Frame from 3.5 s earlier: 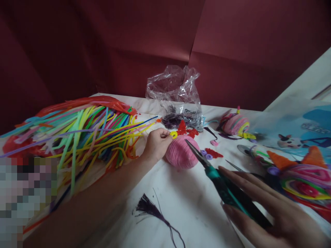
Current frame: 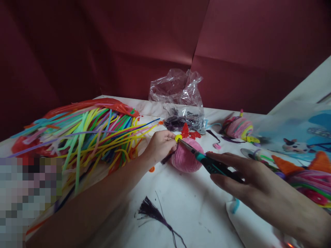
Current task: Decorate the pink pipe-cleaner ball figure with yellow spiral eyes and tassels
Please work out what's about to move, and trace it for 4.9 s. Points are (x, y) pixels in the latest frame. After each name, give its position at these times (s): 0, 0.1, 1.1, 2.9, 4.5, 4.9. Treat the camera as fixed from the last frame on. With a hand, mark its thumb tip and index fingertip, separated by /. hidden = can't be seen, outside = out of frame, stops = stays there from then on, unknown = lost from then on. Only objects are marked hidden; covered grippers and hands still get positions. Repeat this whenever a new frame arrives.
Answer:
pink pipe-cleaner ball figure with red ears: (187, 156) (187, 156) (187, 156) (190, 158) hidden (223, 158)
teal-handled needle-nose pliers: (198, 155) (198, 155) (199, 156) hidden (228, 213) (228, 213)
dark purple tassel: (166, 159) (166, 160) (167, 161) (168, 168) hidden (231, 189)
left hand: (173, 145)/(177, 142) (175, 144)/(177, 143) (177, 140)/(176, 143) (167, 151)/(169, 147) unknown

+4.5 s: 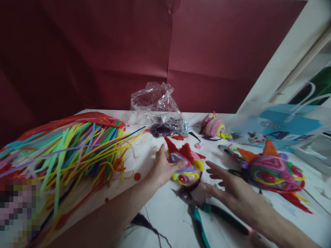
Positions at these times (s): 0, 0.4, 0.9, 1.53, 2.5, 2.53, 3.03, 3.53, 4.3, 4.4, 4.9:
pink pipe-cleaner ball figure with red ears: hidden (187, 158) (170, 137) (174, 140) (162, 139) (162, 139) (178, 154) (171, 140) (166, 155) (166, 156) (168, 159)
dark purple tassel: hidden (198, 183) (191, 152) (191, 159) (179, 148) (179, 148) (199, 181) (184, 154) (185, 159) stops
right hand: (201, 184)/(202, 167) (197, 159)/(191, 162) (212, 140)/(205, 136) (189, 171)/(180, 158) (200, 205)/(191, 188) (201, 208)/(191, 190) (199, 220)/(189, 193) (195, 219)/(186, 196) (196, 232)/(186, 210) (198, 230)/(187, 213) (200, 219)/(213, 233)

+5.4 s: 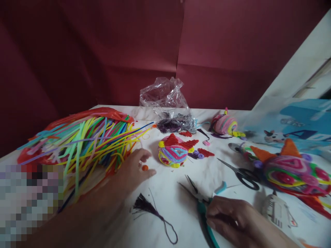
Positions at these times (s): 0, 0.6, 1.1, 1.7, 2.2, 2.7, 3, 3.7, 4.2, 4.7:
dark purple tassel: (145, 205) (161, 217) (159, 222) (176, 190) (174, 188) (173, 189) (176, 187) (174, 183) (166, 189) hidden
left hand: (159, 174)/(156, 163) (177, 192)/(172, 196) (185, 195)/(177, 200) (176, 193)/(171, 198) (170, 187)/(167, 192) (169, 186)/(166, 194) (171, 186)/(169, 193) (170, 185)/(169, 196) (174, 199)/(175, 194) (168, 189)/(167, 196)
right hand: (205, 216)/(209, 229) (199, 208)/(195, 210) (184, 193)/(177, 191) (178, 187)/(189, 203) (178, 174)/(188, 199) (175, 185)/(187, 202) (178, 185)/(191, 197) (173, 177)/(187, 183) (167, 185)/(174, 201) (166, 179)/(172, 191)

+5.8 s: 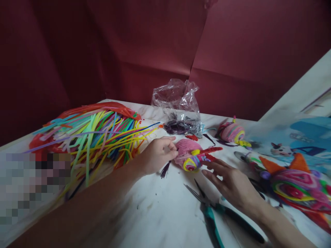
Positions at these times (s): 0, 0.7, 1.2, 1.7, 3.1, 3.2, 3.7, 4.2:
pink pipe-cleaner ball figure with red ears: (188, 154) (185, 158) (179, 160) (177, 170) (178, 168) (178, 168) (175, 168) (170, 167)
dark purple tassel: (165, 169) (180, 174) (180, 174) (167, 191) (204, 186) (204, 188) (201, 183) (202, 175)
left hand: (177, 151)/(176, 155) (189, 158)/(189, 164) (185, 153)/(187, 156) (186, 161)/(188, 166) (186, 153)/(186, 159) (184, 152)/(184, 159) (183, 151)/(180, 160) (174, 151)/(177, 152)
right hand: (204, 169)/(199, 166) (195, 161)/(188, 153) (188, 160)/(182, 155) (186, 174)/(185, 173) (192, 164)/(193, 170) (191, 166)/(192, 173) (193, 164)/(195, 171) (197, 158)/(200, 164)

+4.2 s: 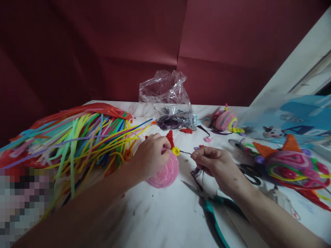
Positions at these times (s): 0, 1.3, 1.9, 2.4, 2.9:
pink pipe-cleaner ball figure with red ears: (163, 168) (159, 169) (157, 170) stops
dark purple tassel: (197, 172) (182, 169) (184, 169) (179, 168) (178, 169)
left hand: (166, 149)/(169, 150) (158, 142)/(167, 140) (160, 144)/(164, 149) (162, 145)/(166, 146) (161, 148)/(166, 148)
right hand: (190, 154)/(194, 160) (182, 155)/(187, 164) (180, 156)/(184, 160) (177, 155)/(179, 160) (176, 156)/(179, 160)

